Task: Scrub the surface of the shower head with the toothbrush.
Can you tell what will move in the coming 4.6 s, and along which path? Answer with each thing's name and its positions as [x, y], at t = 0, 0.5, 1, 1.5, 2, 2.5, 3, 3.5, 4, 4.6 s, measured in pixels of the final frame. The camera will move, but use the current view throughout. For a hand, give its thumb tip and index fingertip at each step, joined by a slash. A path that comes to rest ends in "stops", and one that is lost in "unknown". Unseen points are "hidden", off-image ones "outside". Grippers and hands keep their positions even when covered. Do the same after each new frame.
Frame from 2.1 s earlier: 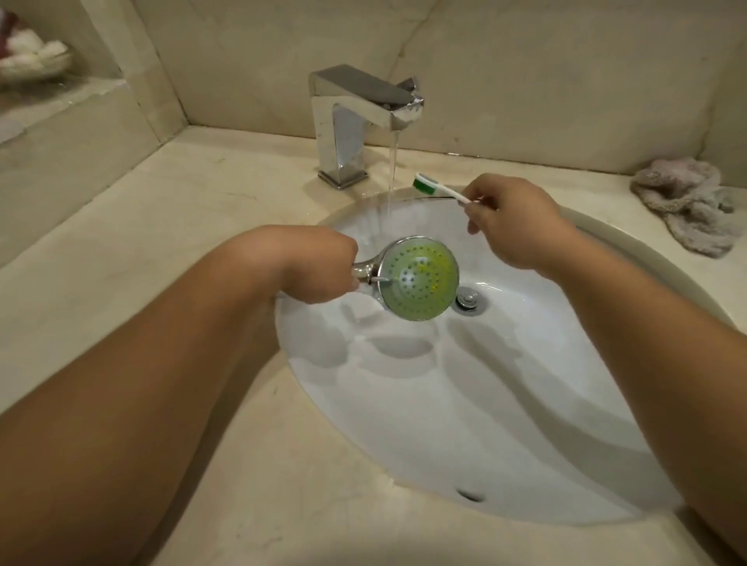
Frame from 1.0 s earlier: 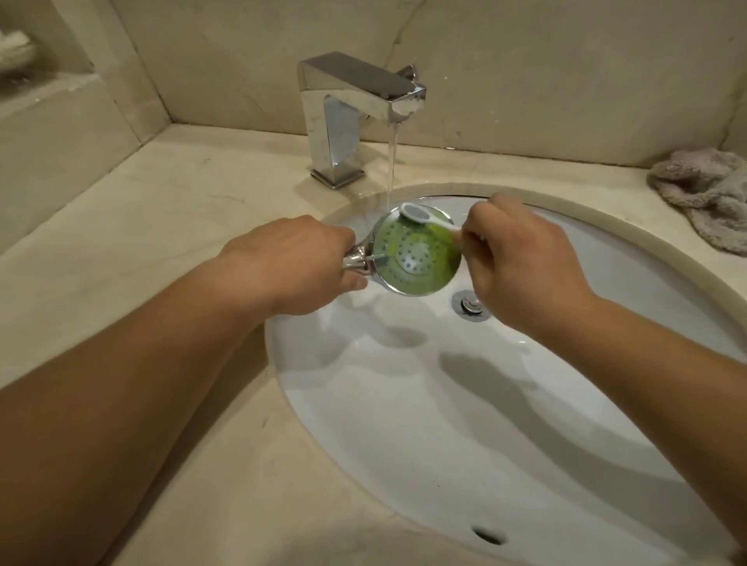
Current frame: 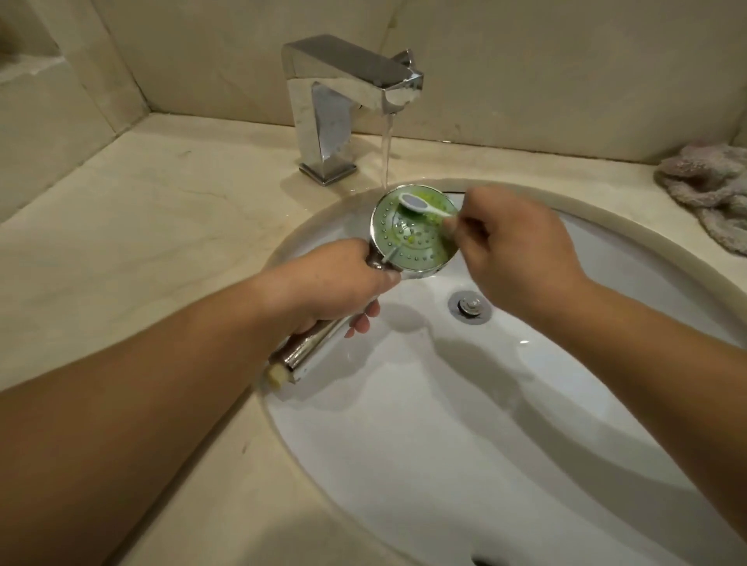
chrome shower head with green face: [407, 238] [414, 241] [413, 241] [412, 238] [412, 236] [406, 231] [398, 224] [400, 229] [406, 233] [418, 249]
white toothbrush with green bristles: [447, 215] [453, 205] [451, 209] [453, 206] [472, 201] [470, 227] [479, 234] [472, 237] [461, 239] [435, 240]
right hand: [450, 221]/[468, 232] [458, 214]/[473, 227] [459, 215]/[475, 228] [462, 215]/[479, 228] [475, 210]/[496, 226] [475, 235]/[493, 249] [484, 243]/[498, 256] [476, 245]/[492, 258] [468, 245]/[480, 256] [449, 251]/[456, 249]

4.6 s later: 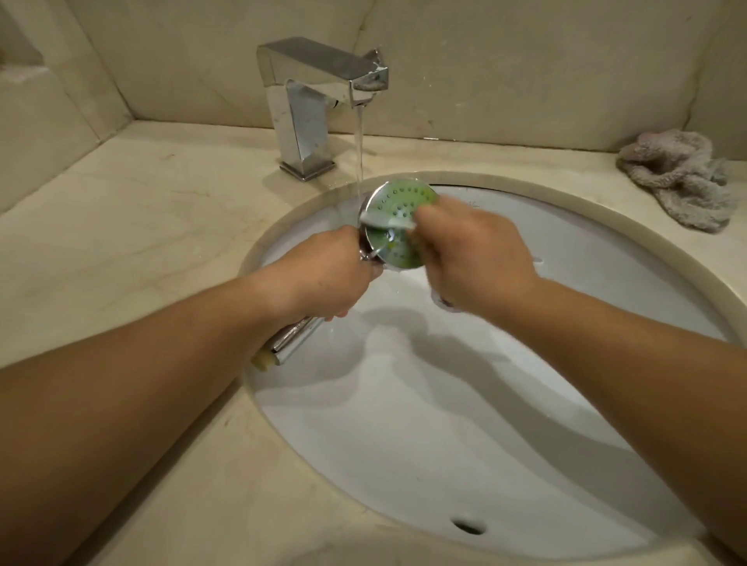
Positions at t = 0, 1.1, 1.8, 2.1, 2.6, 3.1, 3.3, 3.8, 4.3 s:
chrome shower head with green face: [394, 236] [395, 225] [386, 218] [386, 212] [396, 236] [391, 231] [395, 225] [396, 222] [385, 219]
white toothbrush with green bristles: [410, 225] [427, 255] [445, 241] [439, 220] [409, 193] [397, 159] [408, 238] [414, 237] [428, 247]
right hand: [424, 236]/[430, 233] [437, 251]/[447, 253] [453, 235]/[467, 245] [445, 225]/[455, 232] [413, 191]/[430, 200] [404, 154]/[416, 168] [416, 241]/[430, 246] [430, 235]/[438, 237] [437, 243]/[449, 251]

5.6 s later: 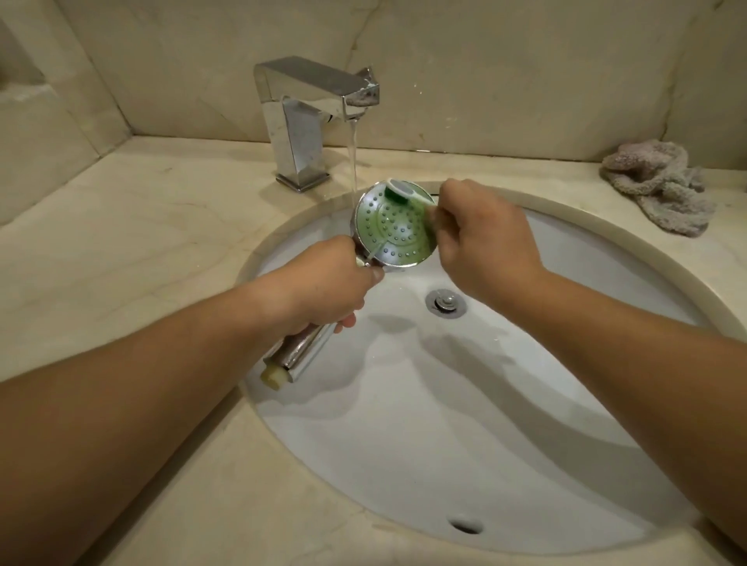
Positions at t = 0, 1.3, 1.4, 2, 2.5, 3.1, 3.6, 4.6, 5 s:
chrome shower head with green face: [391, 232] [381, 230] [377, 232] [376, 223] [373, 223] [379, 232] [378, 229] [375, 223] [375, 217]
white toothbrush with green bristles: [432, 204] [413, 192] [410, 196] [400, 191] [389, 196] [399, 192] [411, 187] [414, 195] [383, 226]
left hand: [378, 264]/[369, 272] [349, 195]/[389, 216] [350, 191]/[382, 215] [345, 180]/[385, 205] [344, 180]/[384, 203] [367, 192]/[395, 207] [345, 189]/[384, 203] [339, 172]/[374, 193] [339, 165]/[382, 199]
right hand: [436, 210]/[450, 219] [413, 195]/[426, 205] [411, 196]/[420, 202] [406, 193]/[414, 200] [400, 200]/[408, 207] [405, 199]/[412, 204] [418, 192]/[423, 198] [420, 201]/[427, 206] [393, 224]/[401, 228]

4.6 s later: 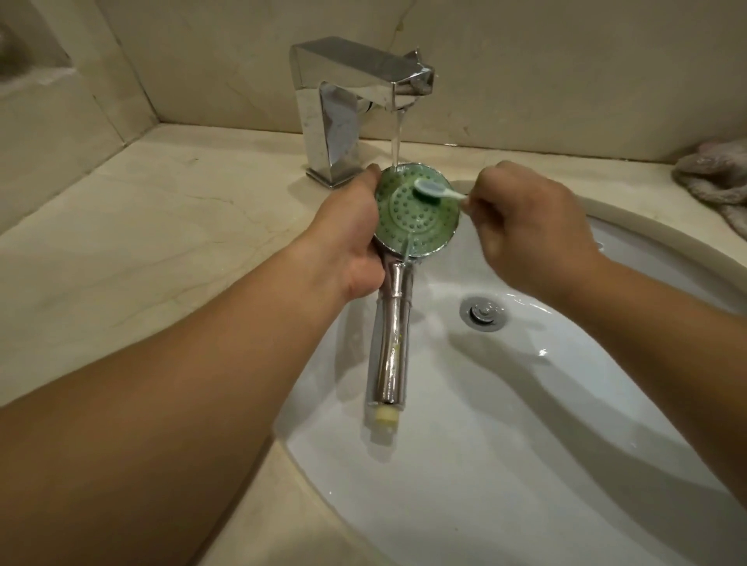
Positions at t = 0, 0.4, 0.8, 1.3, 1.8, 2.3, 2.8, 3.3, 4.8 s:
chrome shower head with green face: [413, 225] [413, 219] [415, 230] [413, 231] [409, 218] [406, 233] [404, 230] [406, 228] [399, 221]
white toothbrush with green bristles: [462, 197] [425, 231] [439, 215] [441, 201] [419, 235] [419, 223] [418, 207] [422, 199] [436, 213]
left hand: [377, 168]/[413, 192] [378, 161]/[422, 199] [377, 163]/[424, 202] [378, 184]/[424, 201] [401, 159]/[433, 195] [410, 171]/[434, 202] [411, 175]/[434, 195] [406, 171]/[435, 193] [381, 158]/[415, 180]
right hand: [469, 204]/[476, 210] [437, 229]/[446, 233] [451, 215]/[455, 221] [451, 206]/[449, 205] [421, 230]/[441, 235] [422, 220]/[442, 228] [421, 207]/[443, 220] [424, 197]/[448, 210] [437, 213]/[454, 229]

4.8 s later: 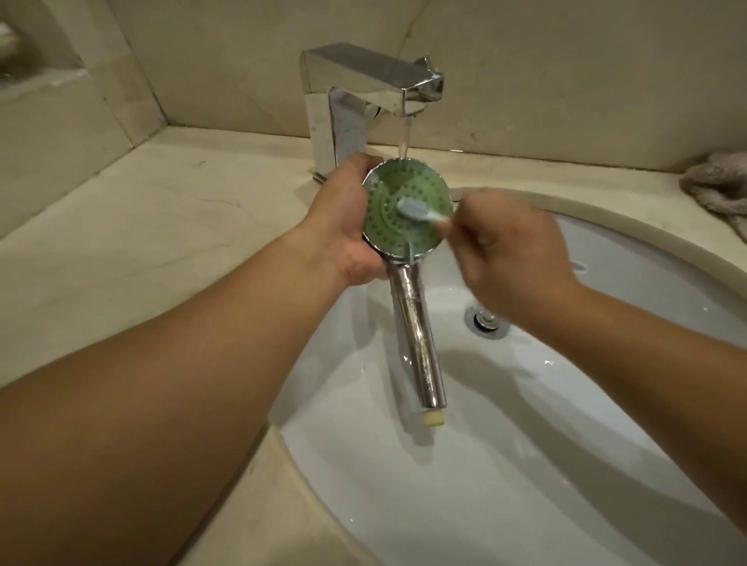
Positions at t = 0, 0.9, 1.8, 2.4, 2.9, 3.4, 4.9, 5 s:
chrome shower head with green face: [405, 226] [411, 227] [413, 236] [418, 230] [413, 222] [395, 214] [403, 222] [397, 219]
white toothbrush with green bristles: [444, 219] [440, 202] [428, 221] [446, 198] [463, 198] [448, 229] [449, 242] [457, 215]
left hand: [388, 164]/[423, 186] [398, 171]/[430, 193] [410, 176]/[438, 199] [406, 175]/[437, 197] [389, 164]/[425, 187] [368, 158]/[409, 187] [383, 160]/[419, 182] [376, 158]/[415, 180]
right hand: [444, 220]/[461, 235] [440, 207]/[459, 221] [432, 218]/[450, 228] [444, 203]/[461, 214] [463, 201]/[481, 213] [445, 238]/[466, 249] [450, 232]/[470, 243] [460, 217]/[478, 230]

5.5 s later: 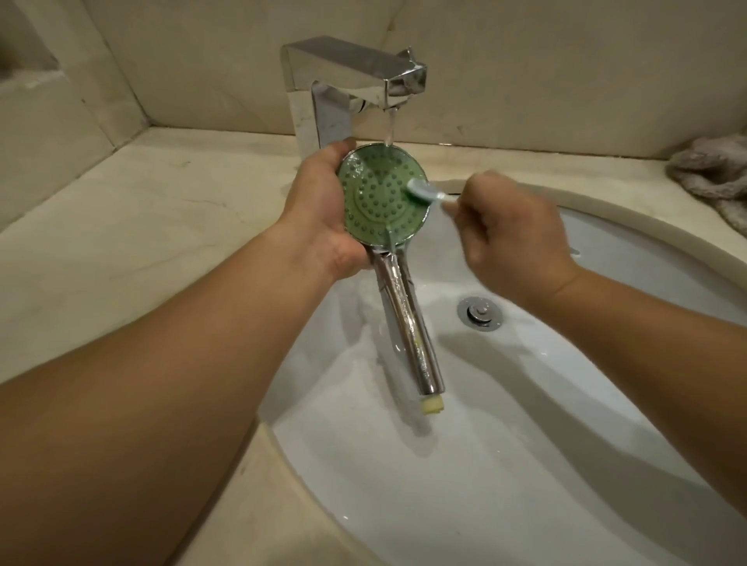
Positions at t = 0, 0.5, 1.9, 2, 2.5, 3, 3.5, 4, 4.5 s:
chrome shower head with green face: [384, 210] [396, 213] [404, 202] [411, 200] [407, 200] [397, 195] [395, 188] [395, 184] [402, 195]
white toothbrush with green bristles: [453, 200] [451, 180] [420, 186] [448, 151] [439, 174] [452, 187] [441, 205] [429, 204] [452, 177]
left hand: [362, 149]/[397, 170] [374, 151]/[408, 175] [376, 139]/[425, 183] [380, 140]/[427, 186] [387, 134]/[427, 188] [370, 131]/[416, 177] [368, 126]/[415, 171] [365, 123]/[415, 172] [367, 135]/[418, 175]
right hand: [454, 203]/[472, 220] [450, 190]/[470, 208] [435, 189]/[440, 195] [460, 163]/[464, 173] [448, 184]/[458, 190] [455, 192]/[465, 196] [445, 204]/[456, 209] [434, 209]/[443, 213] [460, 185]/[469, 189]

